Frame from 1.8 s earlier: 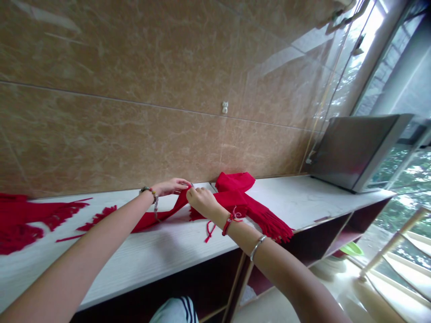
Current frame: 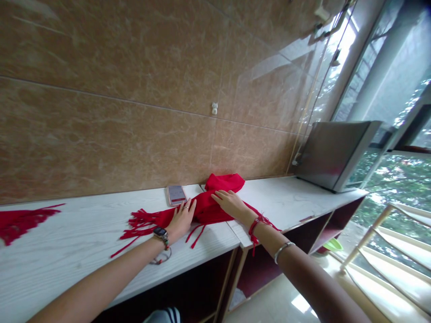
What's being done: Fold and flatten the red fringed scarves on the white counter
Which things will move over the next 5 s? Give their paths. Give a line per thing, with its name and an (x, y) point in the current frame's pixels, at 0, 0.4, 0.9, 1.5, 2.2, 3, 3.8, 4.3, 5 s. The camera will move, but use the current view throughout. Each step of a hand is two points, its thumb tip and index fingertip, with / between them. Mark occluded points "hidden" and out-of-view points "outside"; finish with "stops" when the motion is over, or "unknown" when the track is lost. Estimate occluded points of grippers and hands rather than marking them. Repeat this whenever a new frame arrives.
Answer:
left hand: (182, 218)/(196, 201) (194, 195)/(208, 186) (207, 212)/(211, 201) (203, 206)/(207, 203) (204, 209)/(210, 197) (194, 212)/(209, 200) (196, 202)/(201, 203) (195, 206)/(199, 206) (198, 215)/(213, 205)
right hand: (219, 201)/(211, 196) (233, 198)/(226, 190) (229, 204)/(218, 197) (221, 205)/(215, 197) (225, 200)/(218, 197) (227, 204)/(218, 199) (223, 201)/(222, 202) (225, 205)/(223, 206) (216, 212)/(216, 197)

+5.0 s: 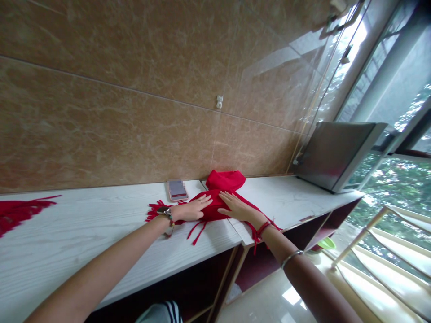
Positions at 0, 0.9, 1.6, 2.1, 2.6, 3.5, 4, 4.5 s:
red fringed scarf: (214, 205) (193, 208) (206, 202) (211, 202) (205, 204) (216, 194) (219, 198) (221, 199)
right hand: (218, 209)/(217, 194) (199, 204)/(195, 193) (184, 209)/(182, 208) (180, 206)/(180, 207) (171, 210)/(171, 211) (222, 183)/(224, 177) unknown

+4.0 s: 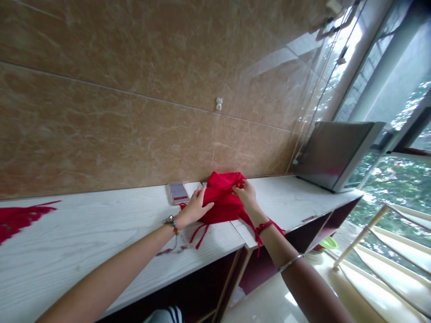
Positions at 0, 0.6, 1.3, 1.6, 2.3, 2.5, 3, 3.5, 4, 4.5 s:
red fringed scarf: (221, 200) (224, 202) (219, 210) (218, 208) (220, 206) (223, 207) (222, 210) (134, 226) (75, 230) (83, 223)
left hand: (213, 204)/(209, 187) (210, 209)/(213, 193) (213, 212)/(215, 200) (208, 203)/(210, 203) (214, 201)/(209, 188) (218, 220)/(219, 196) (210, 218)/(218, 206) (107, 247)/(129, 224) (49, 252)/(72, 222) (70, 234)/(76, 208)

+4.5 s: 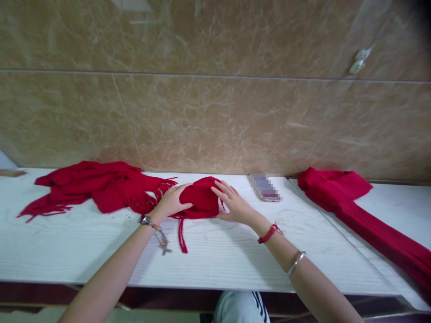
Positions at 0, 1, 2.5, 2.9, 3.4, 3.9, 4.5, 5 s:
red fringed scarf: (200, 198) (197, 194) (201, 192) (202, 199) (181, 216) (195, 216) (189, 213) (191, 214)
left hand: (192, 203)/(193, 185) (190, 193)/(185, 181) (189, 200)/(187, 182) (179, 205)/(186, 189) (131, 219)/(146, 205) (193, 224)/(198, 199) (244, 222)/(245, 210) (244, 221)/(247, 209)
right hand: (217, 215)/(211, 188) (212, 208)/(211, 203) (247, 195)/(241, 196) (261, 200)/(253, 204) (289, 223)/(279, 224) (293, 224)/(280, 214) (306, 220)/(295, 210) (330, 214)/(317, 216)

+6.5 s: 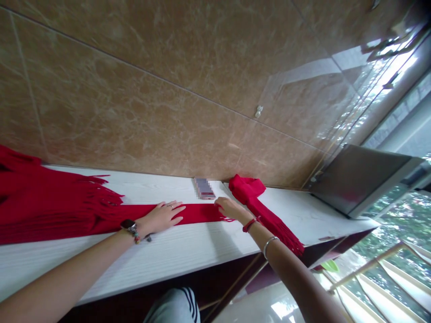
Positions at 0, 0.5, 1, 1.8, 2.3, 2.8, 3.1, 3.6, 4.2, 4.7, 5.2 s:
red fringed scarf: (114, 217) (117, 217) (116, 218) (116, 218) (116, 217) (116, 219) (112, 220) (112, 220) (112, 220) (93, 218) (87, 219)
left hand: (183, 218)/(187, 209) (182, 218)/(187, 209) (182, 218)/(187, 209) (182, 217)/(187, 209) (182, 218)/(187, 209) (182, 219)/(186, 210) (180, 218)/(182, 208) (179, 219)/(182, 208) (13, 165)/(32, 161) (24, 181)/(38, 179) (12, 181)/(26, 180)

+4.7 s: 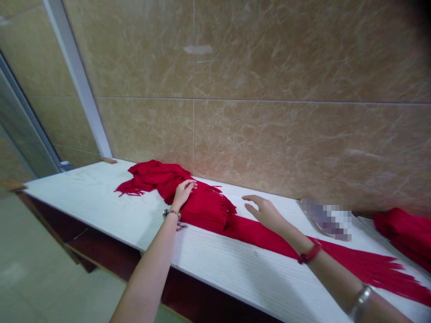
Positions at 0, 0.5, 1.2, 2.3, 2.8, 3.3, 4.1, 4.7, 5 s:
red fringed scarf: (219, 215) (216, 215) (232, 209) (234, 216) (237, 219) stops
right hand: (247, 205)/(242, 200) (215, 198)/(214, 198) (277, 190)/(277, 192) (358, 235)/(352, 230) (358, 256)/(337, 230) (394, 258)/(364, 237) (376, 269)/(361, 264) (387, 275)/(375, 279) (380, 280)/(367, 275)

